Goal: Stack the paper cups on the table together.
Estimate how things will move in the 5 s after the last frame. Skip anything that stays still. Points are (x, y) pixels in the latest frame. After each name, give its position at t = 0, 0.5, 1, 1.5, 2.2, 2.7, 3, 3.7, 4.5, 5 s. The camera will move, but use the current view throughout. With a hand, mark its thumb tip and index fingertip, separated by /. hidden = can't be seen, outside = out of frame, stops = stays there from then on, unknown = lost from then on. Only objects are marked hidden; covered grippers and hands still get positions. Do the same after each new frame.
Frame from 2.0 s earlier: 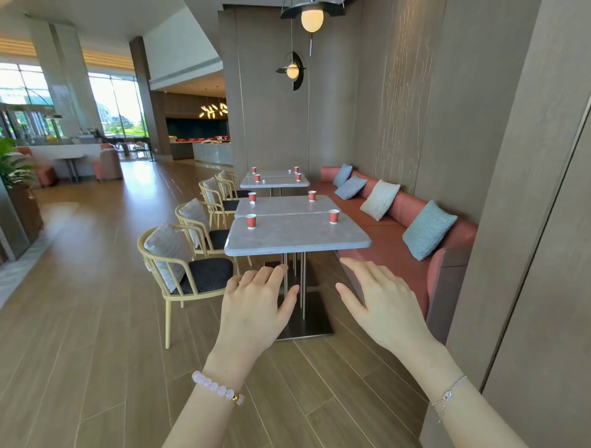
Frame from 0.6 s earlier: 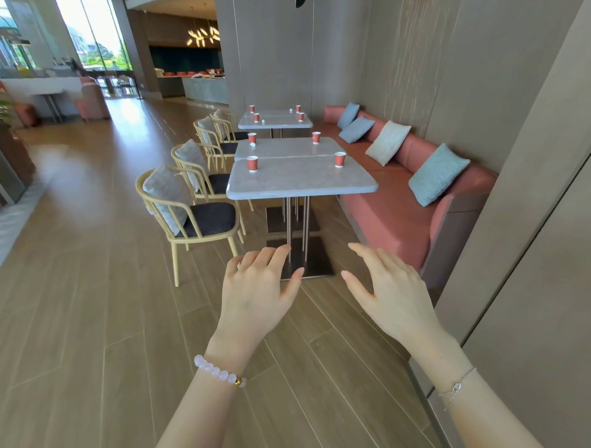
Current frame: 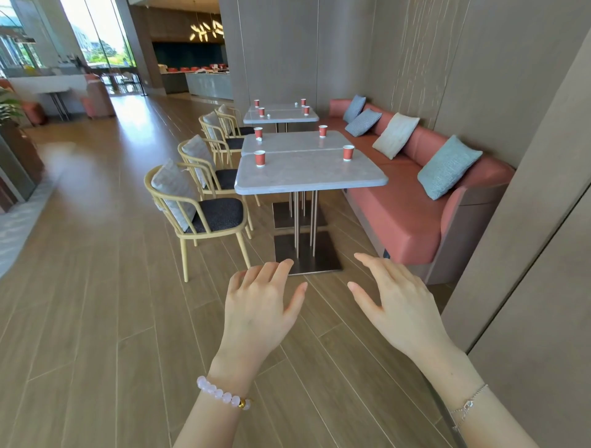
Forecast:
left hand: (300, 284)/(288, 269) (293, 258)/(282, 247) (310, 193)/(300, 188) (314, 165)/(308, 164) (308, 141)/(303, 141) (316, 133)/(311, 130) (319, 130)/(315, 129) (323, 136)/(319, 137) (328, 140)/(324, 145) (326, 140)/(322, 145)
right hand: (352, 285)/(358, 259) (342, 257)/(348, 236) (340, 189)/(342, 178) (340, 165)/(344, 158) (322, 144)/(326, 138) (328, 132)/(330, 127) (329, 131)/(330, 126) (332, 135)/(334, 133) (343, 148)/(350, 145) (340, 153)/(353, 151)

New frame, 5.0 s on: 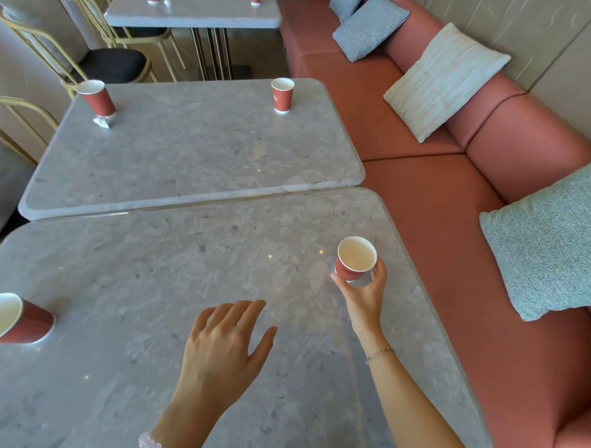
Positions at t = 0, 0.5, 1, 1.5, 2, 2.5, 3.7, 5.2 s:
red paper cup: (355, 258) (359, 253) (343, 268) (287, 312) (193, 355) (65, 391) (38, 337) (6, 398)
red paper cup: (22, 320) (22, 320) (22, 320) (22, 320) (22, 320) (22, 320) (21, 317) outside
left hand: (273, 327)/(259, 313) (264, 320)/(252, 308) (252, 327)/(240, 304) (196, 378)/(182, 350) outside/(76, 419) outside (28, 350)/outside outside
right hand: (330, 277)/(370, 257) (334, 262)/(363, 248) (314, 290)/(350, 260) (258, 351)/(295, 302) (166, 411)/(190, 346) outside/(47, 387) (0, 376)/(23, 329) outside/(4, 378)

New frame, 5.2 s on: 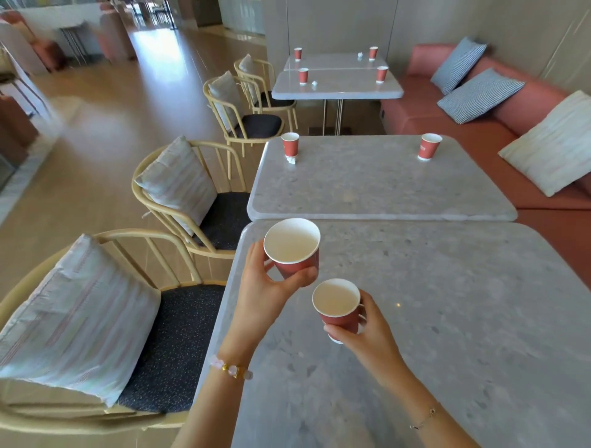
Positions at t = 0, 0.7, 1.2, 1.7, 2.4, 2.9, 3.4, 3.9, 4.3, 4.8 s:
red paper cup: (337, 307) (354, 307) (360, 310) (373, 296) (376, 307) (301, 340) outside outside outside outside
red paper cup: (293, 248) (340, 273) (358, 284) (374, 270) (375, 280) (291, 312) outside outside outside outside
left hand: (313, 271)/(288, 235) (357, 296)/(330, 260) (361, 306)/(332, 261) (328, 285)/(309, 262) (322, 309)/(301, 286) (231, 366)/(205, 345) outside unknown
right hand: (323, 329)/(342, 292) (333, 319)/(350, 280) (340, 314)/(362, 275) (354, 306)/(378, 266) (363, 322)/(374, 274) (287, 363)/(293, 299) outside outside outside outside

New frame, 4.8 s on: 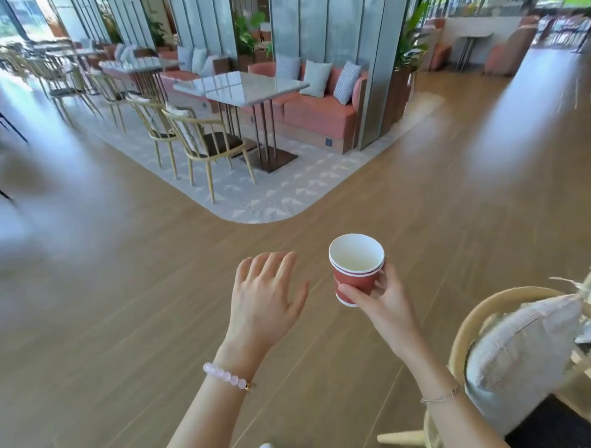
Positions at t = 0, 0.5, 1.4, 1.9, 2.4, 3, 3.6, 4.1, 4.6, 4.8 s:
red paper cup: (356, 282) (380, 199) (508, 149) (566, 142) outside outside outside outside outside outside
red paper cup: (356, 254) (388, 182) (519, 139) (579, 133) outside outside outside outside outside outside
left hand: (302, 280)/(291, 261) (343, 183)/(340, 177) (480, 136)/(479, 135) (542, 127)/(540, 126) outside outside outside outside outside outside
right hand: (339, 290)/(359, 256) (368, 201)/(389, 186) (495, 152)/(520, 139) (553, 142)/(577, 135) outside outside outside outside outside outside

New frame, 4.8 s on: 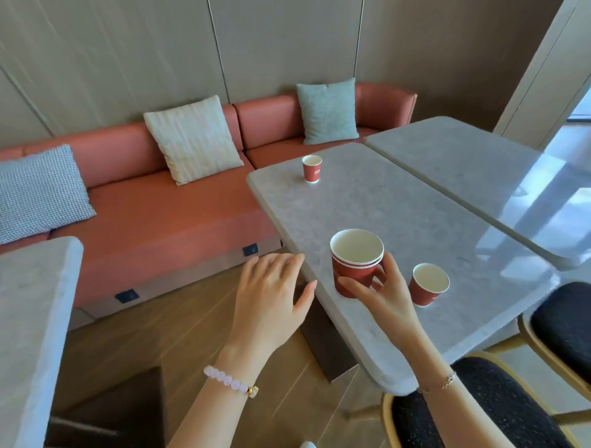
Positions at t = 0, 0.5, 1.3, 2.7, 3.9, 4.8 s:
red paper cup: (355, 275) (361, 220) (394, 215) (458, 289) (416, 247) (394, 219)
red paper cup: (356, 248) (367, 200) (413, 203) (487, 284) (432, 238) (401, 213)
red paper cup: (428, 285) (428, 285) hidden (428, 285) (429, 178) (412, 205)
left hand: (313, 281)/(299, 260) (329, 212)/(323, 200) (368, 195)/(377, 194) (421, 301)/(431, 273) (425, 186)/(434, 169) (388, 187)/(397, 171)
right hand: (338, 280)/(362, 248) (348, 224)/(368, 204) (382, 214)/(410, 204) (442, 285)/(485, 282) (402, 243)/(438, 239) (382, 217)/(411, 208)

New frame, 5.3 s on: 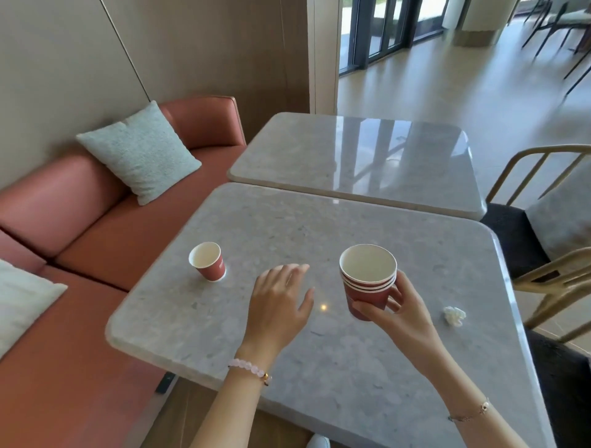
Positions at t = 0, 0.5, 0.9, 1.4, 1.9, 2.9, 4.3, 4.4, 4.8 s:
red paper cup: (368, 298) (297, 278) (258, 268) (262, 259) (279, 260) (373, 299) (455, 308) (469, 309) (513, 329)
red paper cup: (368, 285) (297, 266) (258, 256) (263, 249) (280, 251) (372, 288) (460, 297) (474, 298) (520, 319)
red paper cup: (368, 265) (296, 248) (257, 240) (262, 234) (279, 235) (374, 270) (462, 291) (476, 293) (525, 314)
red paper cup: (208, 261) (208, 261) (208, 261) (208, 259) (216, 255) (325, 217) (468, 273) (482, 274) (535, 295)
left hand: (310, 286)/(304, 270) (251, 290)/(243, 274) (220, 285)/(185, 274) (226, 267)/(201, 257) (233, 262)/(211, 251) (339, 236)/(315, 207) (416, 288)/(410, 263) (420, 297)/(412, 273) (443, 322)/(437, 300)
right hand: (354, 309)/(368, 273) (287, 288)/(296, 254) (251, 279)/(257, 245) (256, 269)/(261, 239) (271, 270)/(279, 239) (357, 307)/(377, 274) (437, 312)/(466, 283) (448, 313)/(480, 285) (489, 328)/(532, 301)

